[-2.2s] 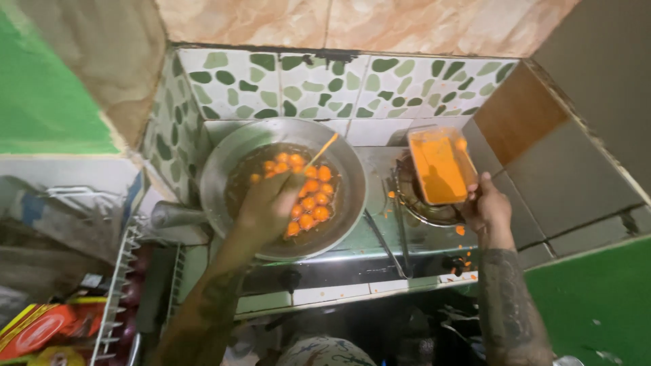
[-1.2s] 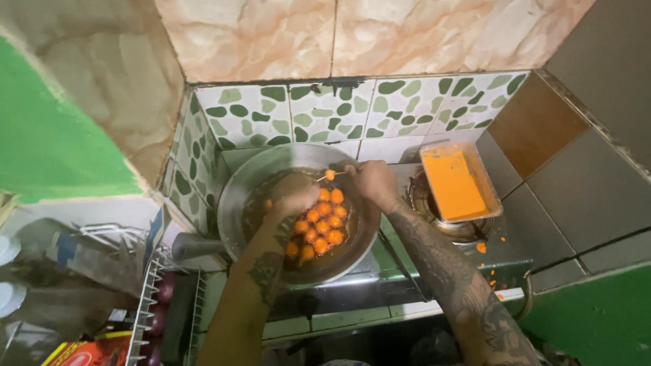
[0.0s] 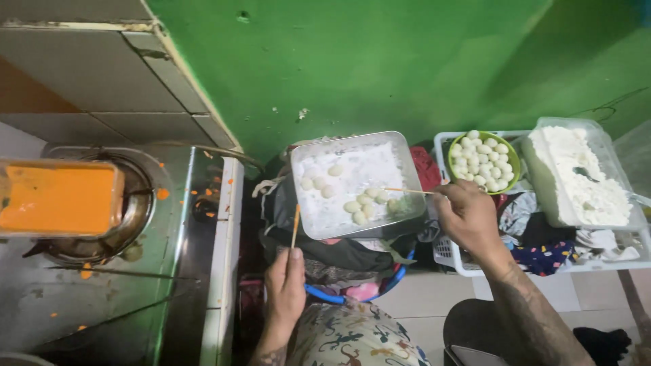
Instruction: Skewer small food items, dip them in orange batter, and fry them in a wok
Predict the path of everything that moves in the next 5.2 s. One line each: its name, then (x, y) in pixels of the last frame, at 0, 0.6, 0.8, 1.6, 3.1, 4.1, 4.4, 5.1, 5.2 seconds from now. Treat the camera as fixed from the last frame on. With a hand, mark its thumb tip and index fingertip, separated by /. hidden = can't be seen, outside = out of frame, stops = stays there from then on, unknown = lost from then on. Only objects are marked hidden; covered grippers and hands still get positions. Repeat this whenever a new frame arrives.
wooden skewer with thick orange-coated tip: (295, 228) (295, 210) (299, 209) (301, 205) (231, 287) outside hidden hidden hidden
thin wooden skewer: (410, 190) (337, 180) (336, 180) (345, 175) (122, 176) (125, 166) stops
quail egg: hidden hidden hidden hidden (103, 190) (96, 176) (98, 177) (92, 183) (98, 182)
left hand: (295, 252)/(301, 272) (311, 234)/(303, 247) (313, 233)/(304, 246) (315, 233)/(307, 248) (243, 307)/(232, 333) outside outside outside outside
right hand: (439, 196)/(433, 193) (353, 171)/(359, 173) (351, 172)/(359, 174) (360, 165)/(366, 169) (135, 168)/(148, 166) (143, 156)/(152, 161) (143, 157)/(151, 160) (135, 163)/(144, 166) (140, 161)/(148, 162)

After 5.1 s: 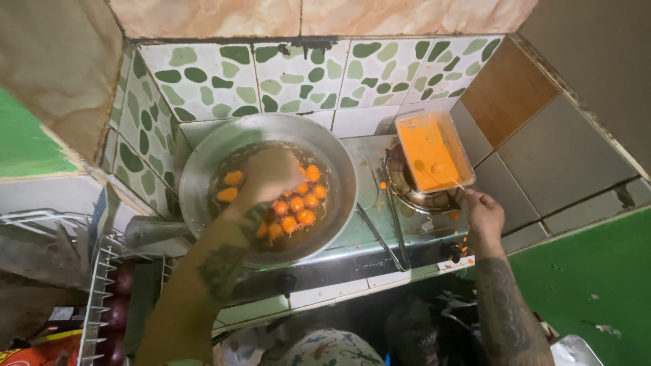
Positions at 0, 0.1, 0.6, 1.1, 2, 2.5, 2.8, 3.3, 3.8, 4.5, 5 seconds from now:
wooden skewer with thick orange-coated tip: hidden hidden hidden hidden (348, 261) (263, 180) (299, 134) (307, 198) (286, 215) (244, 249) (232, 258)
thin wooden skewer: (454, 182) (453, 182) (457, 182) (454, 179) (452, 178) (434, 155) (351, 147) (328, 190) (337, 182) (313, 157) (291, 160)
quail egg: (438, 168) (437, 169) (441, 169) (438, 166) (440, 162) (415, 139) (329, 145) (314, 197) hidden hidden hidden
left hand: (294, 182)/(285, 185) (297, 184)/(291, 184) (298, 200)/(288, 200) (289, 212)/(277, 206) (325, 273)/(308, 293) (254, 204)/(245, 214) (291, 143)/(285, 156) (298, 201)/(288, 208) (291, 202)/(281, 207) (228, 269)/(218, 301) (210, 287)/(200, 320)
right hand: (467, 190)/(465, 196) (466, 191)/(466, 196) (469, 193)/(467, 198) (470, 188)/(468, 194) (466, 188)/(459, 196) (446, 167)/(445, 174) (366, 147)/(371, 149) (345, 184)/(348, 184) (358, 178)/(362, 178) (327, 148)/(336, 151) (300, 153)/(305, 159)

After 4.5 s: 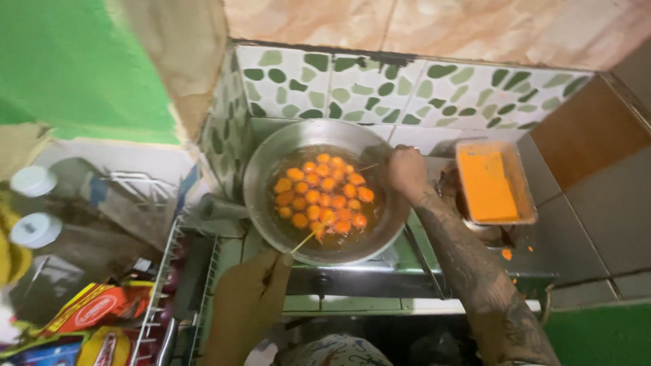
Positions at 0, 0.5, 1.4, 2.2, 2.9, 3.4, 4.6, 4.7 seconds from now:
wooden skewer with thick orange-coated tip: (303, 242) (290, 248) (286, 253) (284, 259) (279, 261) (272, 266) (289, 264) (287, 264)
thin wooden skewer: (370, 167) (350, 166) (355, 150) (326, 155) (325, 177) (314, 162) (350, 204) (344, 198)
left hand: (287, 257)/(273, 285) (267, 271)/(253, 299) (263, 275)/(263, 300) (259, 285)/(263, 299) (256, 287)/(250, 313) (250, 292)/(244, 321) (264, 285)/(250, 314) (263, 284)/(242, 316)
right hand: (385, 161)/(393, 165) (360, 161)/(363, 167) (371, 147)/(373, 156) (339, 149)/(344, 154) (340, 171)/(344, 184) (332, 159)/(335, 167) (363, 207)/(366, 208) (359, 200)/(365, 206)

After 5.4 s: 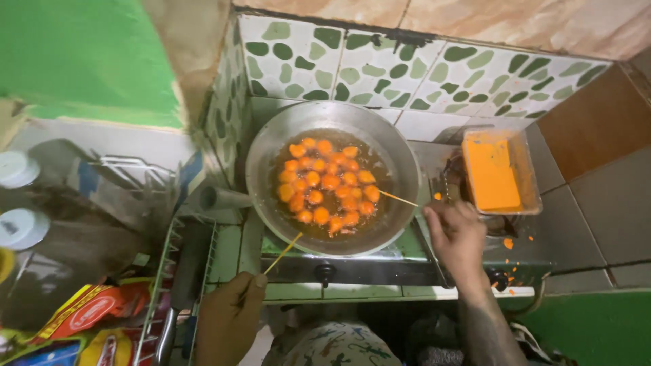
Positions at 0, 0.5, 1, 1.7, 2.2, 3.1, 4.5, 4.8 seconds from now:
wooden skewer with thick orange-coated tip: (283, 253) (373, 254) (496, 341) outside (514, 361) (427, 312) (422, 303) (424, 298)
thin wooden skewer: (398, 198) (479, 246) outside outside outside (503, 200) (501, 203) (501, 205)
quail egg: hidden hidden hidden outside (610, 346) (483, 194) stops
left hand: (261, 278)/(247, 309) (342, 273)/(325, 292) outside/(447, 352) outside outside (411, 327)/(386, 320) (408, 320)/(376, 316) (398, 307)/(382, 317)
right hand: (426, 211)/(429, 210) (502, 273)/(500, 276) outside outside outside (519, 209)/(512, 212) (511, 219)/(516, 221) (519, 220)/(511, 224)

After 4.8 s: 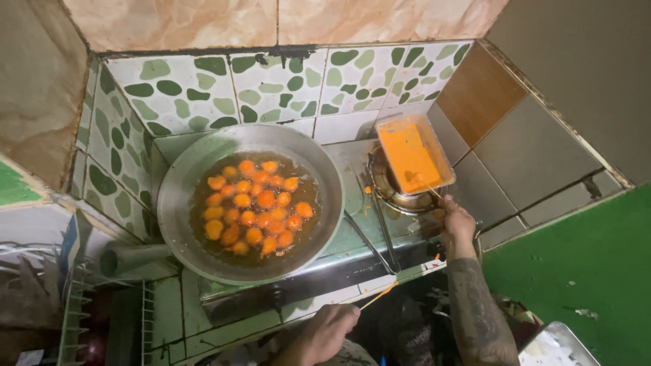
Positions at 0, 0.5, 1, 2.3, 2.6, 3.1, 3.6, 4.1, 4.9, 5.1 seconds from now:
wooden skewer with thick orange-coated tip: (377, 297) (383, 303) (386, 301) (388, 298) (387, 296) (310, 164) (305, 165) (282, 165) (353, 228) (421, 313)
thin wooden skewer: (429, 186) (422, 184) (431, 180) (433, 180) (439, 175) (418, 171) (320, 173) (299, 159) (526, 264) outside
quail egg: (413, 177) (414, 184) (419, 166) (424, 166) (428, 160) (368, 167) (304, 174) (286, 163) hidden hidden
left hand: (355, 314)/(343, 329) (361, 314)/(346, 334) (364, 309)/(348, 330) (368, 307)/(350, 326) (366, 305)/(350, 325) (295, 185)/(291, 188) (295, 186)/(292, 193) (281, 176)/(277, 177) (326, 254)/(330, 239) (418, 341)/(405, 346)
right hand: (447, 195)/(442, 201) (427, 188)/(424, 196) (444, 189)/(438, 194) (447, 191)/(448, 200) (453, 186)/(451, 189) (421, 177)/(423, 180) (329, 172)/(337, 173) (304, 163)/(310, 162) (553, 292)/(551, 293) outside

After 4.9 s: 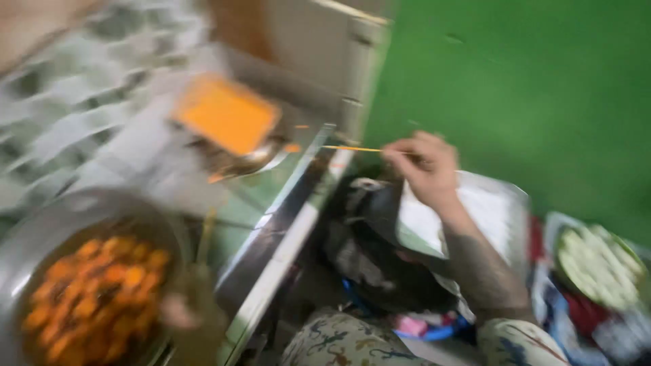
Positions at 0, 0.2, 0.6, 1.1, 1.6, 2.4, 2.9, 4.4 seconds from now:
wooden skewer with thick orange-coated tip: (206, 234) (328, 240) (378, 221) (380, 221) (330, 261) (286, 254) (295, 253) (297, 258)
thin wooden skewer: (354, 148) (463, 215) (467, 225) (471, 235) (312, 129) (280, 126) (262, 124) (256, 86)
quail egg: hidden hidden hidden hidden (291, 137) (246, 139) (243, 125) (230, 80)
left hand: (198, 276)/(192, 261) (338, 264)/(335, 273) (394, 248)/(390, 246) (394, 249)/(390, 248) (335, 283)/(321, 300) (292, 274)/(275, 293) (300, 275)/(282, 294) (304, 280)/(288, 300)
right hand: (383, 155)/(384, 156) (475, 215)/(481, 216) (488, 247)/(491, 248) (480, 238)/(481, 235) (330, 123)/(334, 121) (253, 136)/(265, 143) (280, 118)/(287, 126) (277, 87)/(276, 96)

